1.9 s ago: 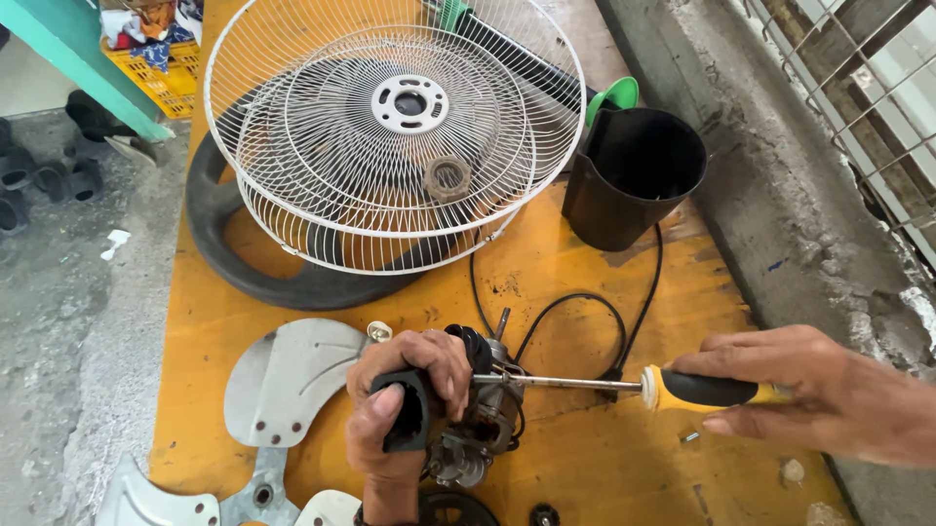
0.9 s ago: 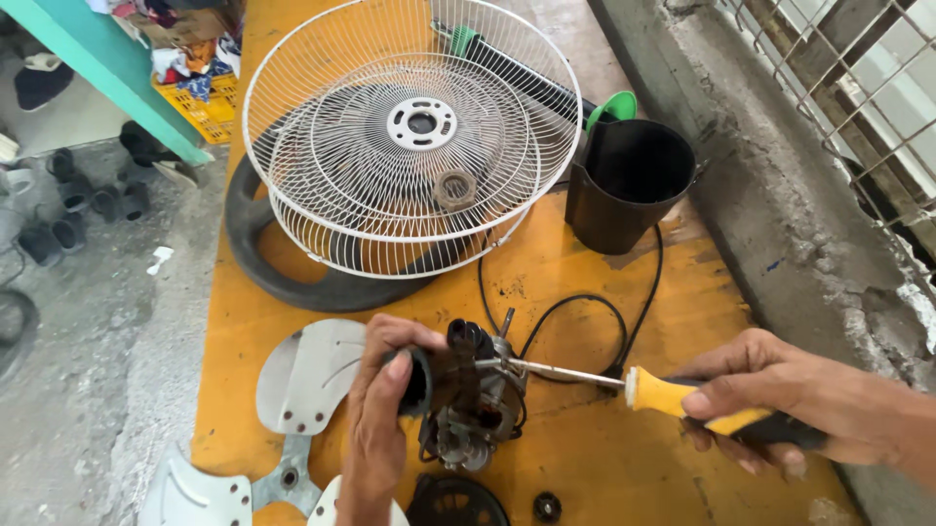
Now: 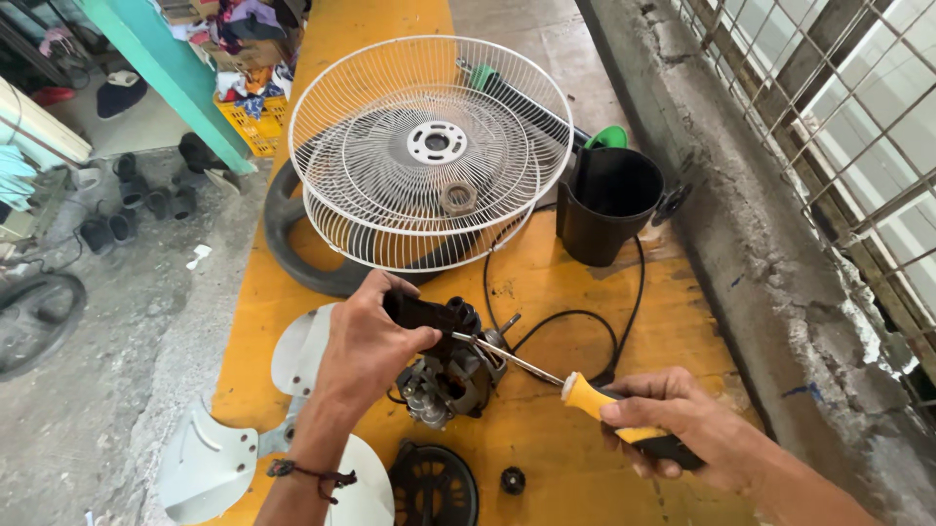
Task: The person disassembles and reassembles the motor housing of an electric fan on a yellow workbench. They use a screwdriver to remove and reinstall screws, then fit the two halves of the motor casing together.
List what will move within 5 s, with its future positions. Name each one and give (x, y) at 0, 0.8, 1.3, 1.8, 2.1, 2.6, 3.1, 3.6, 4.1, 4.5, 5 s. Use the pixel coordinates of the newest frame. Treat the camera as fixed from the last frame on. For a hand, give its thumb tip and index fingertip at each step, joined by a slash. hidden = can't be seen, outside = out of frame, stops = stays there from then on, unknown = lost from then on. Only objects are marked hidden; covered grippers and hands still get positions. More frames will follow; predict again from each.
yellow and black screwdriver: (588, 397) (616, 356) (610, 347) (611, 348) (616, 348) (617, 349) (607, 352) (605, 360) (613, 348) stops
fan motor with black neck bracket: (450, 362) (487, 310) (482, 304) (483, 312) (488, 311) (492, 306) (497, 303) (492, 306) stops
long silver metal pin: (462, 338) (507, 284) (505, 273) (505, 283) stops
left hand: (434, 334)/(411, 295) (482, 277)/(464, 241) (481, 279)/(460, 236) (475, 284)/(460, 238) (478, 283)/(461, 240) (480, 285)/(457, 246) (481, 283)/(454, 253) (480, 285)/(454, 256) (479, 287)/(455, 253) (481, 286)/(456, 246) (483, 289)/(458, 255)
right hand: (612, 407)/(593, 412) (636, 372)/(623, 384) (617, 368)/(606, 327) (623, 396)/(606, 315) (622, 384)/(608, 314) (628, 385)/(634, 339) (623, 378)/(622, 340) (618, 390)/(616, 356) (626, 384)/(638, 351) (627, 379)/(625, 370) (627, 387)/(634, 354)

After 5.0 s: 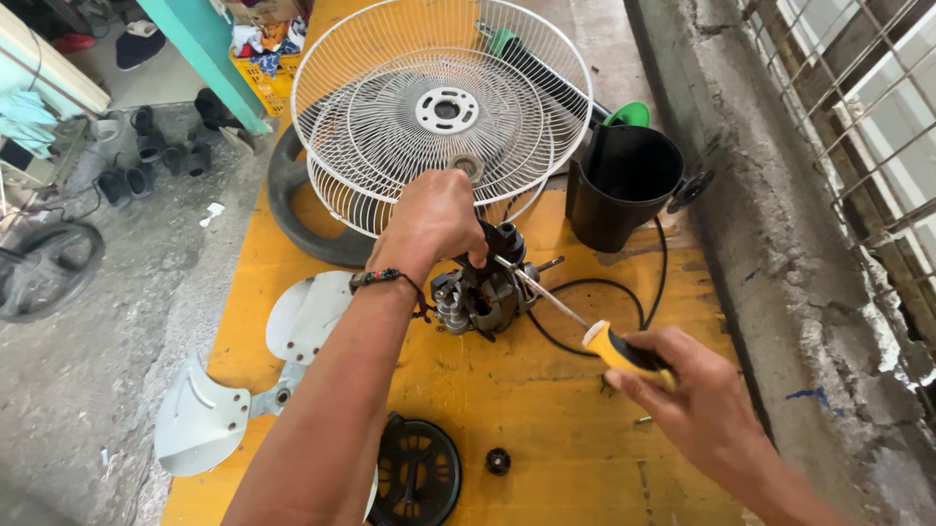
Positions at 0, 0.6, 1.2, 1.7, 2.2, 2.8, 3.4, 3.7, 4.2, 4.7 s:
yellow and black screwdriver: (603, 340) (618, 352) (617, 352) (615, 356) (621, 362) (617, 360) (611, 365) (612, 361) (614, 358) (604, 359)
left hand: (475, 264)/(453, 227) (476, 267)/(453, 234) (478, 265)/(454, 229) (486, 263)/(457, 223) (479, 262)/(455, 242) (496, 266)/(471, 234) (489, 260)/(465, 239) (492, 262)/(466, 237) (484, 256)/(459, 244) (487, 260)/(460, 243)
right hand: (615, 376)/(627, 343) (614, 380)/(626, 335) (633, 349)/(611, 359) (611, 374)/(613, 361) (607, 382)/(619, 358) (615, 396)/(612, 362) (611, 388)/(615, 361) (621, 370)/(606, 364) (626, 359)/(604, 365) (604, 391)/(613, 355)

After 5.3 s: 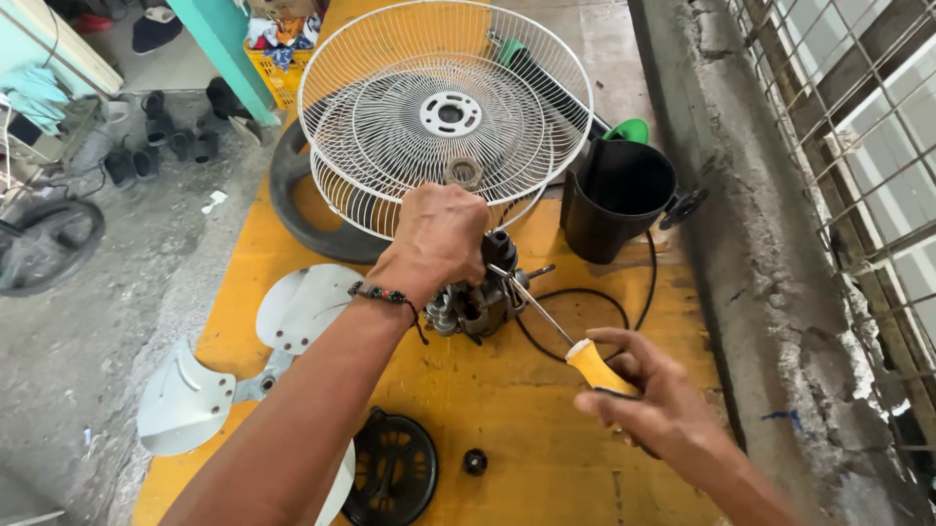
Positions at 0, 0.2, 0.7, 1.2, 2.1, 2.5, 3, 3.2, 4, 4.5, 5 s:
yellow and black screwdriver: (585, 357) (583, 358) (586, 361) (599, 349) (606, 349) (598, 363) (546, 398) stops
fan motor with black neck bracket: (477, 291) (476, 291) (478, 290) (483, 290) (486, 284) (486, 281) (488, 279) (489, 258) (484, 265) stops
long silver metal pin: (499, 272) (496, 273) (499, 273) (502, 274) (509, 275) (508, 277) (499, 262) (495, 255) (498, 252) (498, 262) (499, 261)
left hand: (468, 270)/(453, 245) (458, 270)/(456, 244) (481, 279)/(461, 239) (498, 268)/(505, 254) (491, 262)/(487, 266) (492, 253)/(481, 262) (521, 231)/(534, 205) (491, 199)/(491, 155) (470, 249)/(466, 232) (472, 257)/(472, 245) (471, 261)/(467, 240)
right hand: (583, 393)/(589, 349) (589, 391)/(582, 349) (594, 380)/(584, 351) (591, 379)/(594, 336) (587, 380)/(586, 344) (590, 403)/(591, 373) (524, 340)/(541, 316) (495, 272)/(504, 259) (501, 270)/(507, 259) (505, 272)/(506, 285) (504, 280)/(506, 276)

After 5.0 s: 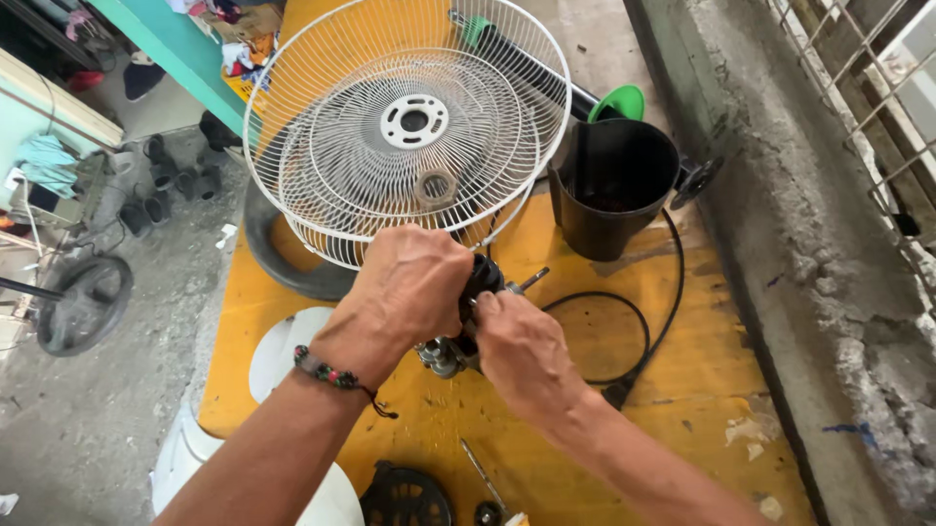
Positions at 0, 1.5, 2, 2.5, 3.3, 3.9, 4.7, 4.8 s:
right hand: (486, 321)/(488, 317) (488, 316)/(487, 309) (481, 315)/(494, 307) (482, 301)/(487, 322) (480, 307)/(483, 323) (480, 311)/(482, 327) (514, 360)/(524, 363) (522, 379)/(529, 376)

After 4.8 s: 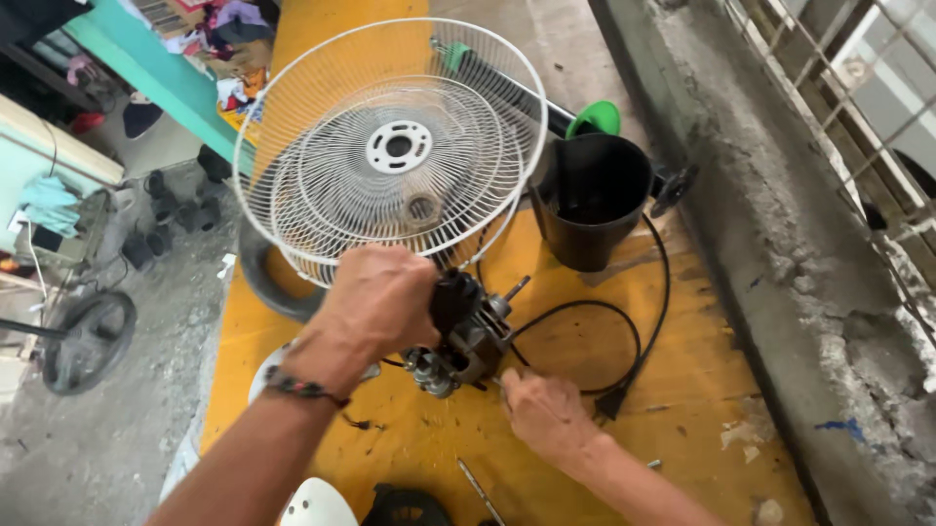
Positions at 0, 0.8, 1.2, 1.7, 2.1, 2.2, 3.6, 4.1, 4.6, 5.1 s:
fan motor with black neck bracket: (458, 336) (454, 319) (450, 333) (439, 324) (449, 318) (450, 325) (467, 342) (433, 353) (398, 382) (404, 372)
long silver metal pin: hidden hidden hidden hidden hidden hidden (495, 339) (462, 370) hidden hidden
left hand: (423, 325)/(409, 299) (417, 322)/(416, 284) (454, 307)/(412, 298) (423, 228)/(419, 282) (456, 234)/(436, 288) (459, 239)/(437, 290) (421, 218)/(428, 248) (422, 247)/(409, 291) (426, 280)/(404, 306) (424, 281)/(401, 306)
right hand: (512, 393)/(518, 390) (475, 261)/(472, 252) (425, 241)/(429, 273) (437, 250)/(429, 269) (445, 252)/(434, 267) (439, 256)/(426, 267) (478, 315)/(476, 314) (455, 337)/(459, 331) (453, 336)/(455, 353) (459, 354)/(462, 348)

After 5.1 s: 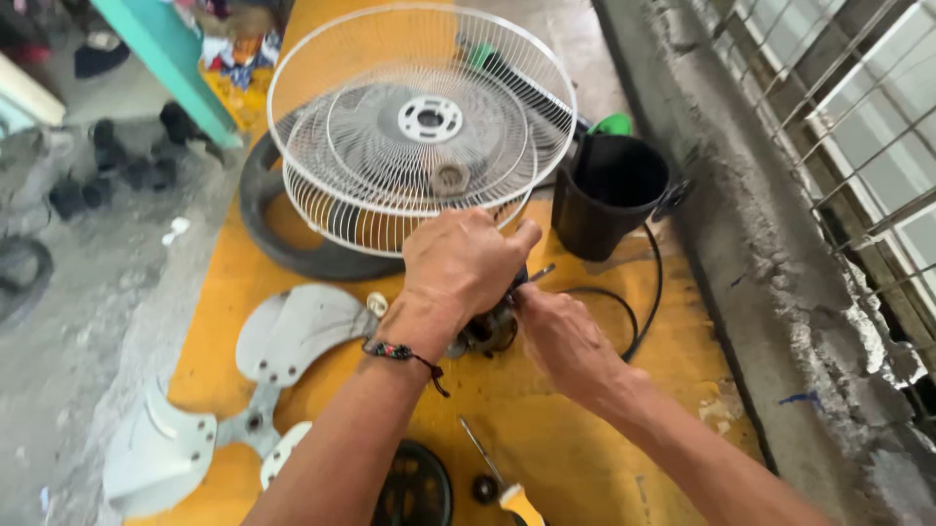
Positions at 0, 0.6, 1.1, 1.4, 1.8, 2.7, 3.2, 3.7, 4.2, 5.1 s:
yellow and black screwdriver: (516, 501) (516, 501) (516, 501) (516, 501) (519, 499) (599, 307) (592, 293) (591, 310) (591, 303) (589, 324)
fan motor with black neck bracket: (488, 314) (495, 306) (497, 294) (500, 298) (499, 297) (491, 293) stops
long silver metal pin: hidden (525, 287) (515, 292) (536, 363) (544, 350) stops
left hand: (531, 229)/(487, 256) (525, 226)/(484, 266) (518, 220)/(483, 260) (517, 220)/(479, 260) (518, 216)/(479, 257) (519, 205)/(478, 247) (523, 195)/(474, 224) (526, 192)/(478, 229) (515, 204)/(472, 237) (510, 214)/(491, 235)
right hand: (519, 314)/(519, 310) (513, 308)/(510, 318) (524, 313)/(524, 331) (536, 384)/(544, 376) (554, 504)/(556, 463) (624, 358)/(584, 296) (616, 327)/(604, 285) (605, 333)/(596, 293) (588, 342)/(580, 306) (579, 320)/(565, 337)

